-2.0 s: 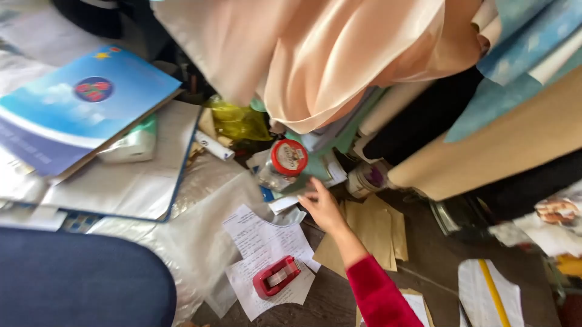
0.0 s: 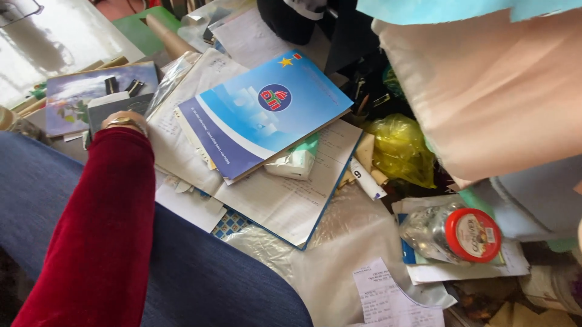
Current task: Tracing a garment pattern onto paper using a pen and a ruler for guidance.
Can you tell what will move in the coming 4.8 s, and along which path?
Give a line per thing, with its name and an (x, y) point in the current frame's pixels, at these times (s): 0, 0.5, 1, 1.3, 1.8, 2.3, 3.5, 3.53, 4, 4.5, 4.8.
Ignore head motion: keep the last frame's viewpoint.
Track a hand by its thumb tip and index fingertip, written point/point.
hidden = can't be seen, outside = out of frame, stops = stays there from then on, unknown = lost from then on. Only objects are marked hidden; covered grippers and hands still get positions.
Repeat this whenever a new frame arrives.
blue ballpoint pen: hidden hidden (315, 175) (227, 234) (87, 326) outside outside outside outside outside outside
blue padded sleeve ironing board: (155, 254) (155, 254) (120, 277) (126, 290) outside outside hidden hidden hidden hidden hidden
left hand: (158, 111)/(154, 112) (163, 61)/(152, 41) (314, 146)/(319, 160) (220, 236)/(223, 224) outside outside outside outside outside outside outside

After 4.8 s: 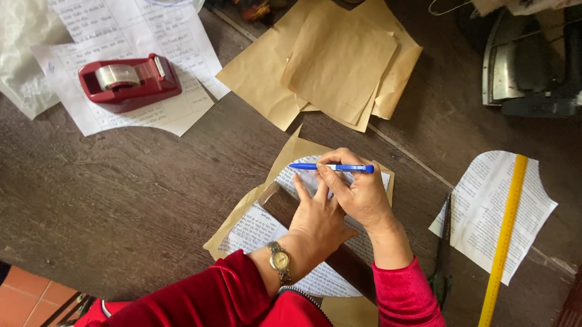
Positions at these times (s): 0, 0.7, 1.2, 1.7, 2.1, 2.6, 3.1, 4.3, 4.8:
blue ballpoint pen: (332, 167) (320, 171) (314, 174) (320, 170) (321, 170) (335, 164) (346, 161) (365, 161) (374, 163)
left hand: (358, 236)/(337, 196) (361, 232)/(343, 184) (360, 228)/(342, 183) (359, 229)/(341, 187) (359, 227)/(339, 190) (354, 232)/(336, 198) (357, 233)/(341, 201) (355, 232)/(345, 195) (358, 232)/(346, 190)
right hand: (319, 165)/(320, 164) (307, 169)/(308, 168) (302, 172)/(301, 172) (308, 167)/(306, 167) (309, 168)/(307, 167) (323, 160)/(320, 160) (335, 156)/(334, 158) (354, 156)/(352, 157) (364, 156)/(363, 158)

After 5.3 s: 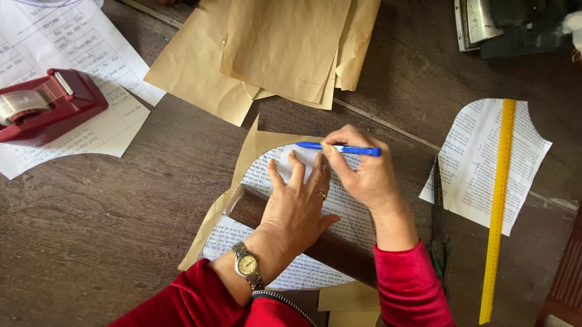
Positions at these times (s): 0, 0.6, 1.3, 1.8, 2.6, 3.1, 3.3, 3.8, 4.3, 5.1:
blue ballpoint pen: (338, 148) (371, 151) (389, 155) (406, 160) (401, 159) (413, 160) (421, 161) (425, 162) (423, 181) (423, 181)
left hand: (338, 220)/(324, 173) (343, 220)/(333, 168) (344, 218)/(337, 166) (343, 219)/(340, 168) (356, 227)/(348, 174) (362, 225)/(353, 174) (362, 223)/(353, 174) (363, 223)/(356, 173) (350, 215)/(360, 171) (340, 200)/(362, 172)
right hand: (328, 143)/(324, 144) (359, 145)/(356, 147) (375, 149)/(373, 151) (393, 153)/(391, 156) (389, 154)/(385, 155) (402, 154)/(399, 157) (409, 153)/(406, 157) (414, 154)/(410, 158) (415, 176)/(410, 170) (417, 175)/(410, 170)

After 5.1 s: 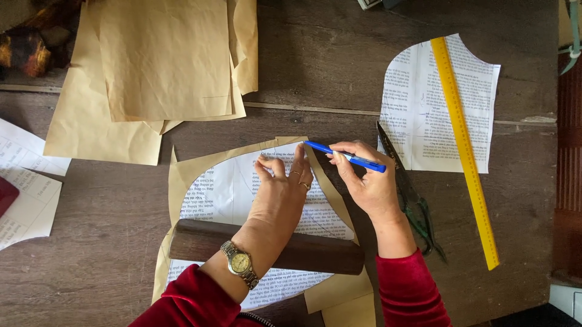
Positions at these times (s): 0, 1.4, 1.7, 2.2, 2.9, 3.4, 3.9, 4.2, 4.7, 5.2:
blue ballpoint pen: (345, 155) (345, 156) (348, 163) (354, 166) (365, 186) (370, 193) (385, 217) (386, 217) (389, 221) (389, 221)
left hand: (291, 197)/(302, 163) (290, 197)/(300, 165) (291, 196)/(301, 163) (287, 196)/(301, 170) (288, 204)/(300, 187) (294, 211)/(319, 201) (303, 219)/(322, 204) (313, 223)/(329, 208) (314, 227)/(331, 211) (352, 253)/(333, 214)
right hand: (336, 152)/(330, 149) (338, 154)/(332, 151) (339, 159)/(334, 157) (344, 162)/(338, 160) (355, 183)/(351, 180) (360, 189)/(355, 186) (377, 215)/(371, 211) stops

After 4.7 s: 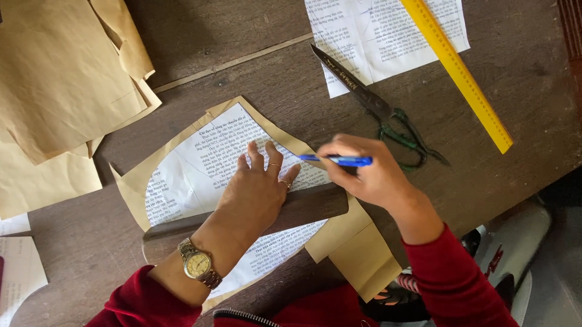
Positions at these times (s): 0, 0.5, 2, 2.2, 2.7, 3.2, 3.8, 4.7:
blue ballpoint pen: (335, 159) (335, 159) (401, 165) (397, 186) (383, 199) (384, 199) (385, 200) (391, 211)
left hand: (274, 193)/(291, 168) (321, 204)/(296, 170) (317, 190)/(305, 164) (307, 174)/(306, 169) (325, 174)/(317, 172) stops
right hand: (323, 161)/(317, 159) (322, 158)/(315, 157) (390, 167)/(381, 156) (377, 180)/(380, 173) (365, 189)/(361, 182) (366, 187)/(361, 182) (368, 189)/(364, 185) (369, 201)/(367, 198)

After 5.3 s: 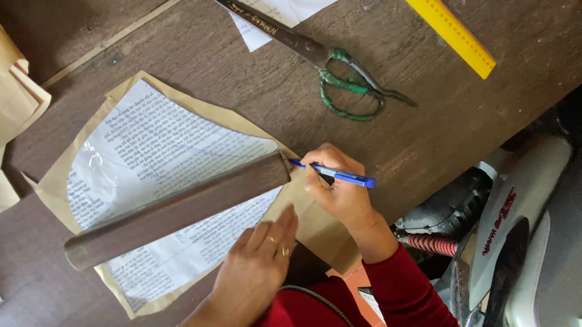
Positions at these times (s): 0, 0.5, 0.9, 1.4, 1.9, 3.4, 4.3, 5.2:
blue ballpoint pen: (333, 173) (330, 175) (331, 180) (336, 177) (359, 208) outside outside outside
left hand: (277, 236)/(293, 213) (308, 224)/(304, 189) (313, 222)/(305, 193) (314, 220)/(305, 196) (258, 284)/(265, 274) (126, 321)/(136, 309) (133, 308)/(157, 292) (141, 300)/(172, 284)
right hand: (308, 166)/(306, 164) (307, 169)/(305, 165) (308, 173)/(305, 172) (313, 174)/(309, 172) (320, 203)/(323, 196) outside outside outside

